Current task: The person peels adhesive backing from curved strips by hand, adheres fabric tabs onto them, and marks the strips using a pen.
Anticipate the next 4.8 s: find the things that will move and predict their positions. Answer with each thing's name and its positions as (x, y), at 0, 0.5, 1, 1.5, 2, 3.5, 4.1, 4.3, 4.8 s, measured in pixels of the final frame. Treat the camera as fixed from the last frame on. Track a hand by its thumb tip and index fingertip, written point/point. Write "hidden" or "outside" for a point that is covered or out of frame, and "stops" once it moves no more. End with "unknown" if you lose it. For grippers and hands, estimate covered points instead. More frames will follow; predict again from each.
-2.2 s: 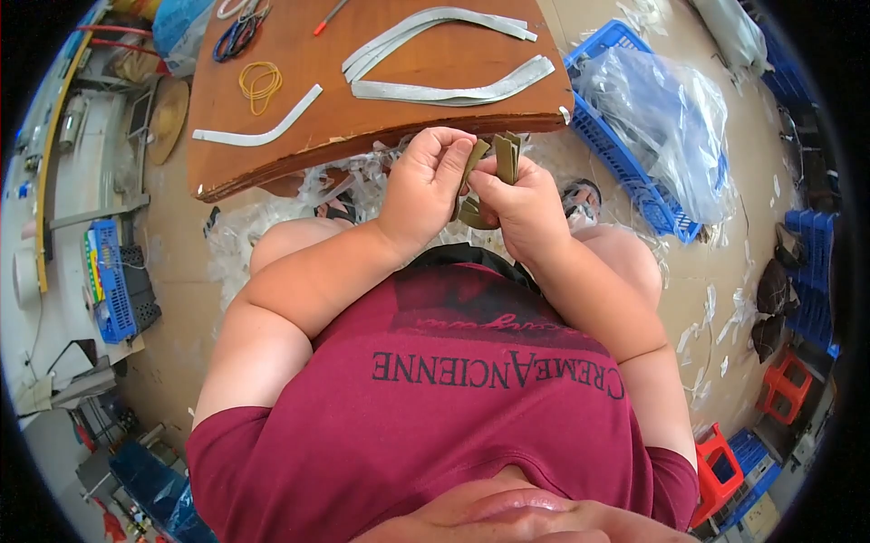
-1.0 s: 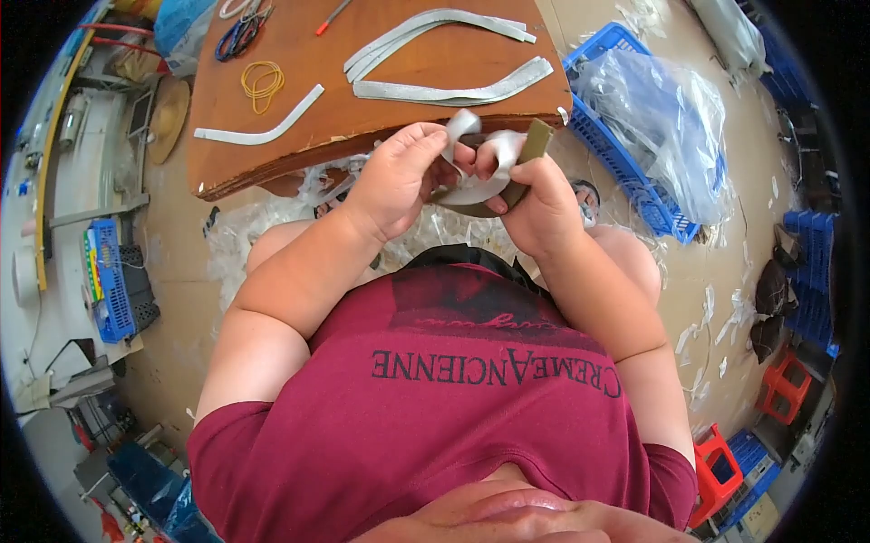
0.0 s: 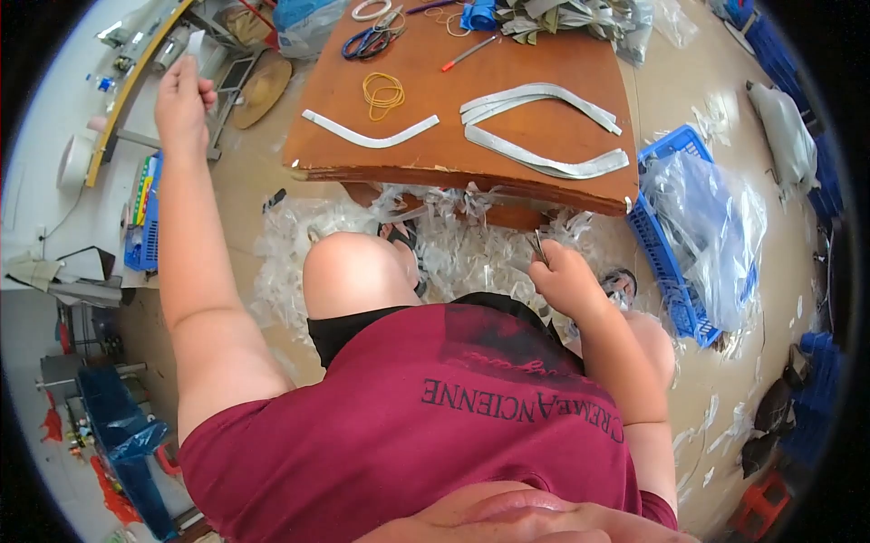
bunch of olive and silver strips: (541, 251) (537, 237) (536, 229) (536, 228) (535, 220) (636, 235) (593, 222) (612, 215) (492, 206)
curved silver fabric strip: (192, 57) (249, 54) (284, 24) (372, 46) (436, 72) (409, 72) stops
curved silver fabric strip: hidden hidden hidden hidden hidden (599, 213) (541, 226) (535, 217) (382, 167)
left hand: (190, 60)/(198, 62) (255, 31)/(259, 30) outside (386, 35)/(390, 32) (454, 49)/(457, 43) (448, 270)/(457, 247) (517, 231)/(513, 237) (491, 217)/(485, 222) (315, 149)/(312, 149)
right hand: (536, 264)/(541, 266) (534, 253)/(535, 256) (535, 241)/(533, 245) (534, 241)/(534, 244) (534, 232)/(535, 238) (616, 222)/(620, 212) (571, 212)/(578, 202) (588, 207)/(593, 204) (470, 209)/(467, 190)

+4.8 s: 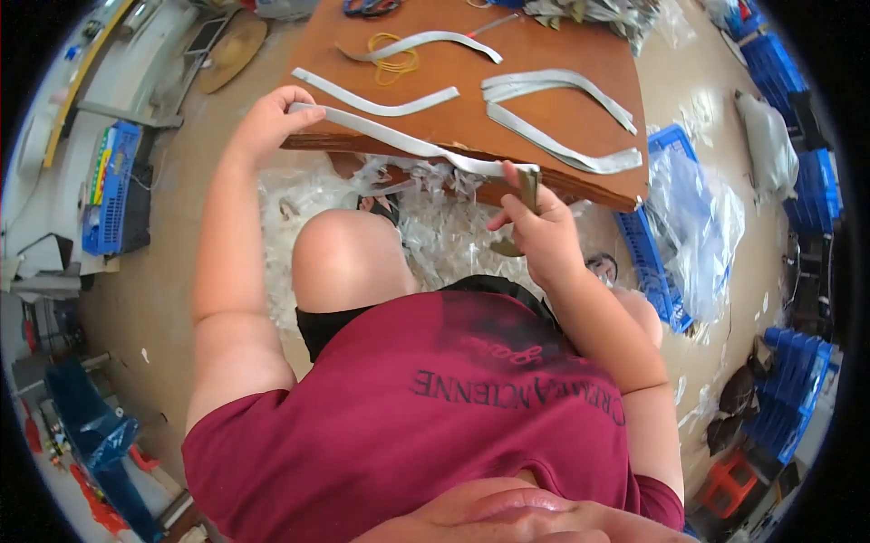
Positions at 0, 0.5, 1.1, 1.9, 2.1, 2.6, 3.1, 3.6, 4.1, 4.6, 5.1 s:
bunch of olive and silver strips: (529, 197) (460, 110) (546, 230) (607, 217) (599, 220) (590, 225) (589, 219) (589, 216) (591, 220) (617, 204) (606, 234)
curved silver fabric strip: (401, 140) (374, 111) (382, 111) stops
left hand: (318, 112)/(314, 112) (308, 76)/(297, 57) (545, 199)/(541, 182) (596, 184)/(594, 179) (600, 193)/(593, 187) (600, 209)/(589, 203) (596, 204)/(587, 204) (600, 201)/(588, 208) (605, 209)/(593, 206) (605, 226)/(602, 204) (589, 193)/(592, 201)
right hand: (507, 197)/(500, 175) (442, 108)/(443, 101) (549, 211)/(526, 204) (611, 211)/(597, 199) (601, 216)/(589, 206) (595, 225)/(584, 226) (588, 222)/(580, 226) (589, 221)/(576, 224) (588, 221)/(579, 225) (609, 212)/(601, 215) (613, 215)/(610, 216)

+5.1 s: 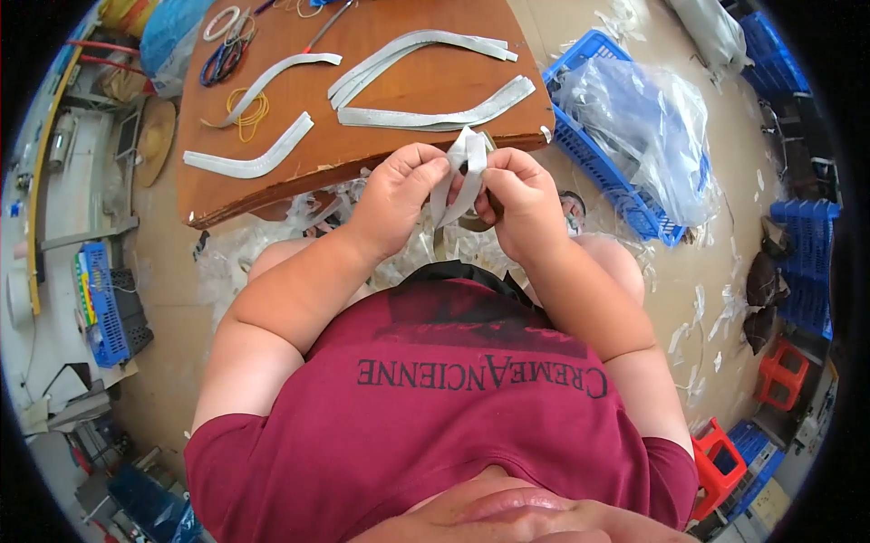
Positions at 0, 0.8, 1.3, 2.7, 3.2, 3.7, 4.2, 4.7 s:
bunch of olive and silver strips: (484, 197) (480, 177) (487, 153) (454, 216) (494, 190) (476, 233) stops
curved silver fabric strip: (446, 183) (461, 171) (429, 152) (438, 224) (433, 202) (270, 112) (282, 21) (279, 71)
curved silver fabric strip: (470, 183) hidden hidden (458, 277) (467, 241) (445, 212) (452, 196) (455, 200)
left hand: (441, 162)/(453, 168) (454, 183)/(446, 177) (415, 141)/(428, 152) (427, 245)/(427, 239) (400, 242)/(397, 230) (241, 121)/(247, 124) (261, 29)/(262, 33) (247, 86)/(238, 89)
right hand: (484, 173)/(481, 175) (469, 167)/(466, 175) (466, 188)/(460, 171) (456, 242)/(445, 247) (489, 191)/(477, 201) (462, 173)/(449, 176) stops

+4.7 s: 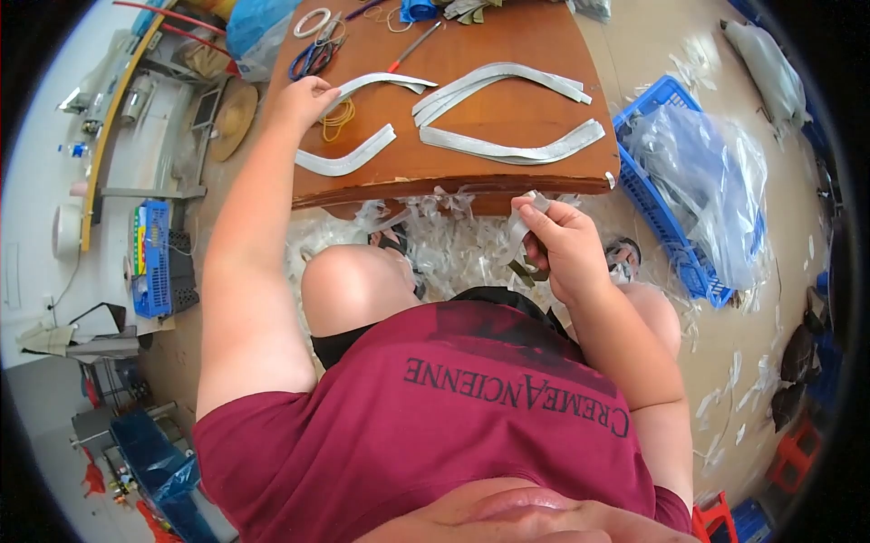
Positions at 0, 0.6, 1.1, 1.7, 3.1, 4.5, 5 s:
bunch of olive and silver strips: (526, 265) (524, 214) (571, 258) (556, 248) (432, 219) (553, 204) (542, 205)
curved silver fabric strip: (367, 80) (350, 82) stops
curved silver fabric strip: (517, 231) (503, 254) (523, 265) (535, 263) (324, 171) (338, 171) (338, 171)
left hand: (336, 90)/(326, 90) (501, 241)/(505, 220) (343, 172)/(348, 167) (388, 270)/(393, 225) (274, 151)/(269, 141) (516, 210)/(520, 216) (505, 212)/(508, 216)
right hand: (525, 207)/(513, 207) (515, 222)/(505, 209) (574, 210)/(566, 192) (543, 244)/(538, 219) (421, 203)/(416, 159) (528, 225)/(522, 221) (515, 225)/(512, 223)

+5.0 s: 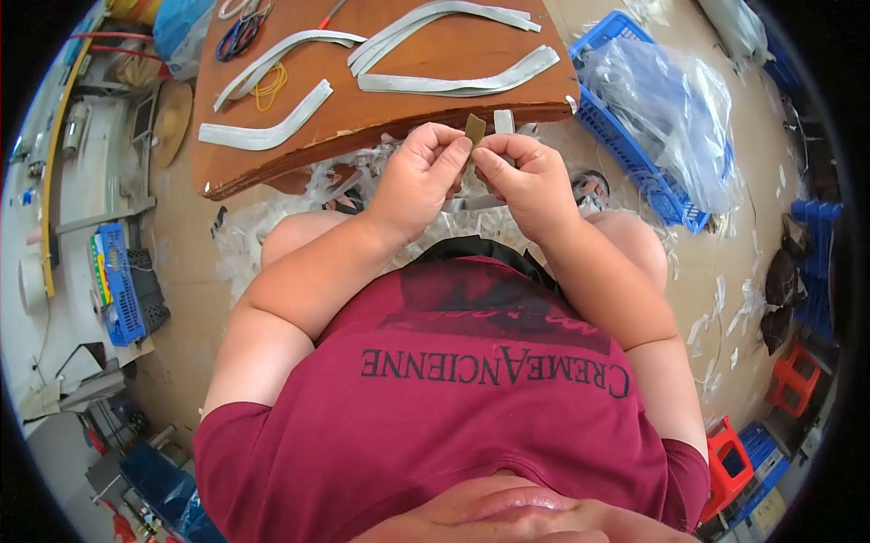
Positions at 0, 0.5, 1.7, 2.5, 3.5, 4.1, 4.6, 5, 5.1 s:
bunch of olive and silver strips: (503, 129) (504, 121) hidden (521, 115) (499, 132) (488, 136) (493, 161) (494, 157) (491, 154)
curved silver fabric strip: (472, 140) (484, 148) (129, 266) (378, 132) (282, 40) (270, 45) (266, 44) (271, 45) (275, 42)
left hand: (462, 141)/(467, 146) (472, 146)/(478, 148) (85, 237)/(88, 217) (317, 148)/(326, 150) (259, 49)/(260, 54) (246, 55)/(230, 50) (273, 80)/(264, 79) (228, 100)/(218, 96) (225, 98)/(219, 93)
right hand: (476, 154)/(472, 154) (484, 154)/(482, 157) (521, 187)/(522, 177) (501, 131)/(487, 131) (482, 136)/(469, 143) (486, 173)/(454, 143) (499, 185)/(479, 170) (500, 183)/(480, 163) (496, 182)/(476, 159)

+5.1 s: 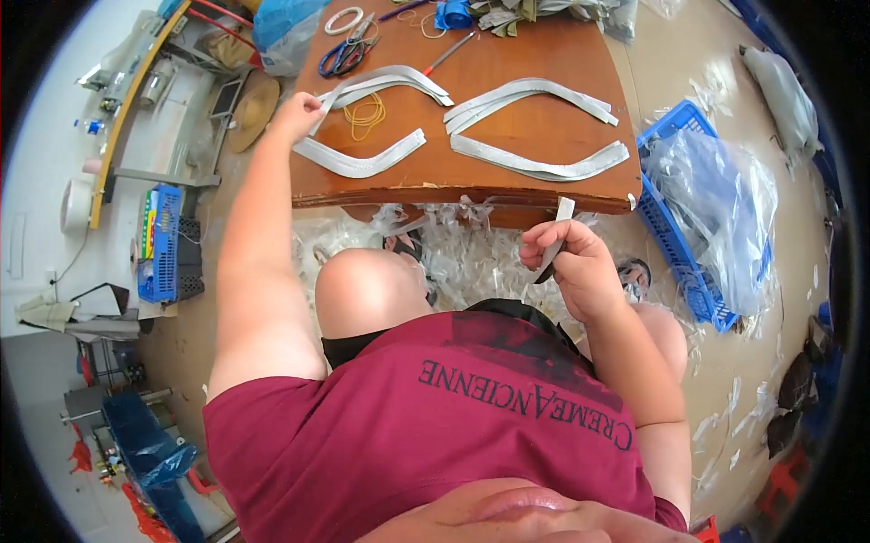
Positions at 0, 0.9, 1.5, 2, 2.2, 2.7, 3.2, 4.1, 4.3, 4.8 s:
bunch of olive and silver strips: (556, 242) (549, 245) (561, 226) (573, 222) (577, 235) (593, 230) (585, 226) (578, 231) (529, 262) (528, 265)
left hand: (321, 114)/(316, 107) (534, 244)/(547, 239) (544, 254)/(548, 208) (534, 255)/(551, 228) (542, 250)/(554, 222) (541, 239)/(557, 227) (541, 247)/(558, 235) (504, 186)/(518, 193) (401, 130)/(416, 134) (176, 159)/(183, 155)
right hand: (554, 267)/(543, 244) (539, 273)/(530, 282) (556, 235)/(550, 198) (566, 233)/(557, 226) (564, 238)/(562, 235) (556, 244)/(561, 239) (557, 244)/(559, 243) (558, 282)/(554, 280) (537, 306)/(540, 302) (584, 311)/(586, 305)

